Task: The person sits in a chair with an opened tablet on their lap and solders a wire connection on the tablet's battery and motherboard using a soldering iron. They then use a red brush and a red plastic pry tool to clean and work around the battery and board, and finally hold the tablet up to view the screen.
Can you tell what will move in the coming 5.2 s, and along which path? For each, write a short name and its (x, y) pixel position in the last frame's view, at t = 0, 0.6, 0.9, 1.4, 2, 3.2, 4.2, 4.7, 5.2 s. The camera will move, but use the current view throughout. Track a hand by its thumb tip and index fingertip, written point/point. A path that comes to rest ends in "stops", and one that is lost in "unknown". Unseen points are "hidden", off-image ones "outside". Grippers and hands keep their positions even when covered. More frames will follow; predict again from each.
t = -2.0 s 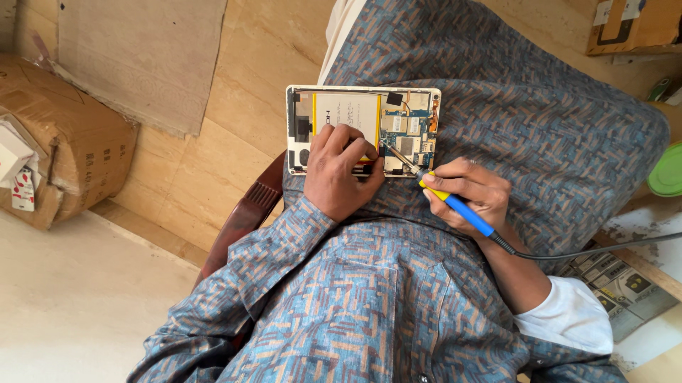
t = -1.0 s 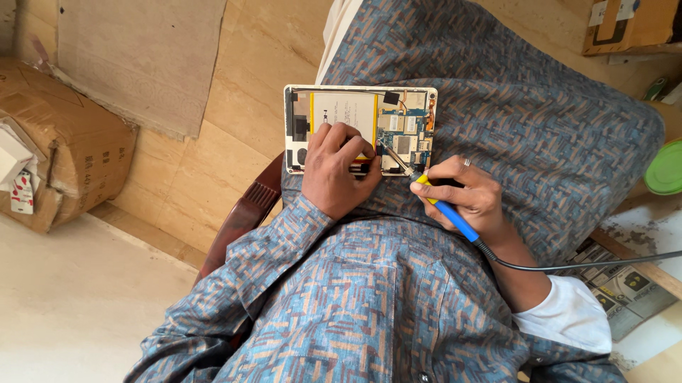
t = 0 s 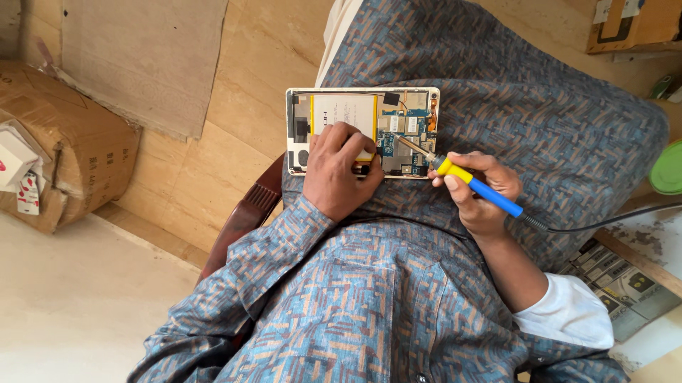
opened white tablet: (361, 133) (360, 129) (359, 128) (358, 129) (359, 124) (347, 111) (348, 125) (358, 138) (488, 140)
blue and yellow soldering iron: (466, 178) (474, 176) (480, 173) (464, 163) (462, 125) (426, 141) (509, 164) (610, 234) outside
left hand: (375, 160)/(369, 150) (373, 159)/(370, 142) (370, 161)/(367, 143) (371, 153)/(367, 140) (370, 149)/(363, 135) (351, 136)/(345, 124) (346, 120)/(335, 76) (350, 123)/(336, 110) (467, 127)/(478, 104)
right hand: (449, 174)/(450, 159) (459, 173)/(463, 156) (469, 171)/(472, 152) (441, 174)/(446, 151) (414, 151)/(448, 111) (389, 164)/(410, 130) (505, 170)/(512, 135) (622, 251)/(623, 210) outside

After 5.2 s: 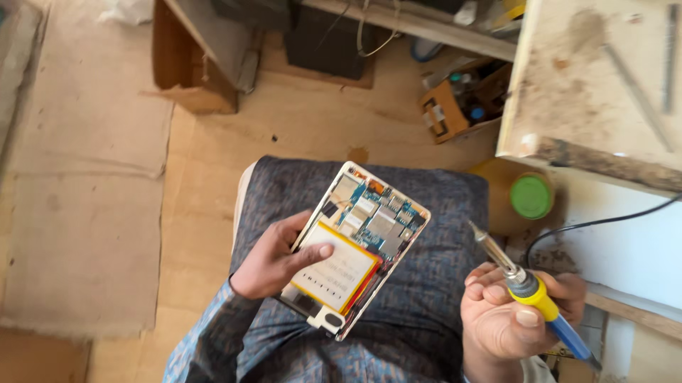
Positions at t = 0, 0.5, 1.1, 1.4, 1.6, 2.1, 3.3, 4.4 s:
opened white tablet: (352, 250) (340, 245) (335, 235) (340, 232) (342, 232) (343, 233) (410, 241) (464, 233)
blue and yellow soldering iron: (541, 304) (575, 252) outside outside outside outside outside (632, 327)
left hand: (331, 250)/(340, 230) (319, 242)/(328, 224) (315, 237)/(324, 210) (321, 235)/(329, 207) (322, 236)/(330, 209) (324, 236)/(332, 210) (386, 242)/(392, 220) (439, 257)/(445, 226)
right hand: (530, 310)/(542, 282) (592, 262)/(574, 244) outside (675, 80)/outside (676, 77)/outside (677, 76)/outside outside (622, 330)/(639, 306)

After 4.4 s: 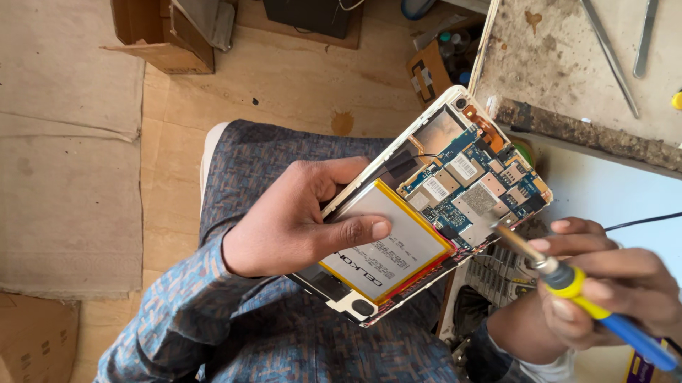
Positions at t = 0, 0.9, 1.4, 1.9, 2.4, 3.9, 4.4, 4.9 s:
opened white tablet: (420, 207) (413, 196) (404, 191) (403, 196) (398, 202) stops
blue and yellow soldering iron: (584, 299) (524, 298) (492, 286) (546, 284) (523, 294) (514, 293) (506, 294) (505, 297)
left hand: (391, 232)/(404, 199) (381, 219)/(394, 186) (376, 208)/(385, 184) (371, 213)/(381, 188) (372, 223)/(384, 194) stops
right hand: (574, 302)/(593, 280) (518, 308)/(554, 280) (495, 289)/(525, 269) (543, 292)/(574, 265) (524, 298)/(532, 278) (508, 296)/(510, 286) (489, 301)/(494, 279) (490, 304)/(497, 286)

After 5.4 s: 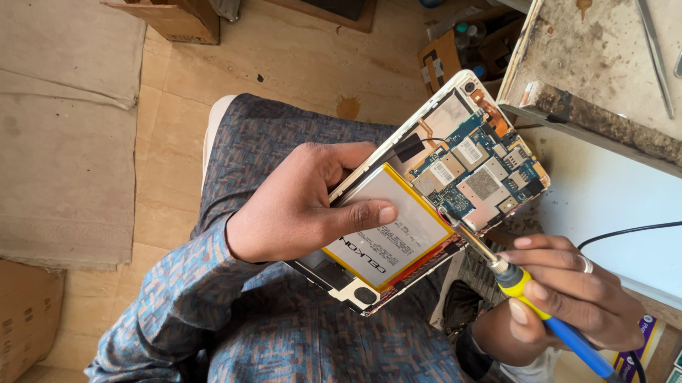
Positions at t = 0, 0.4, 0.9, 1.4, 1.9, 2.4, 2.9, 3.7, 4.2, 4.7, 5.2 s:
right hand: (529, 308)/(536, 290) (525, 305)/(530, 287) (522, 303)/(527, 286) (521, 303)/(527, 285) (516, 304)/(518, 283) (523, 306)/(525, 287) (527, 305)/(527, 287) (523, 309)/(524, 287) (517, 302)/(517, 281) (526, 300)/(523, 279) (528, 303)/(523, 280)

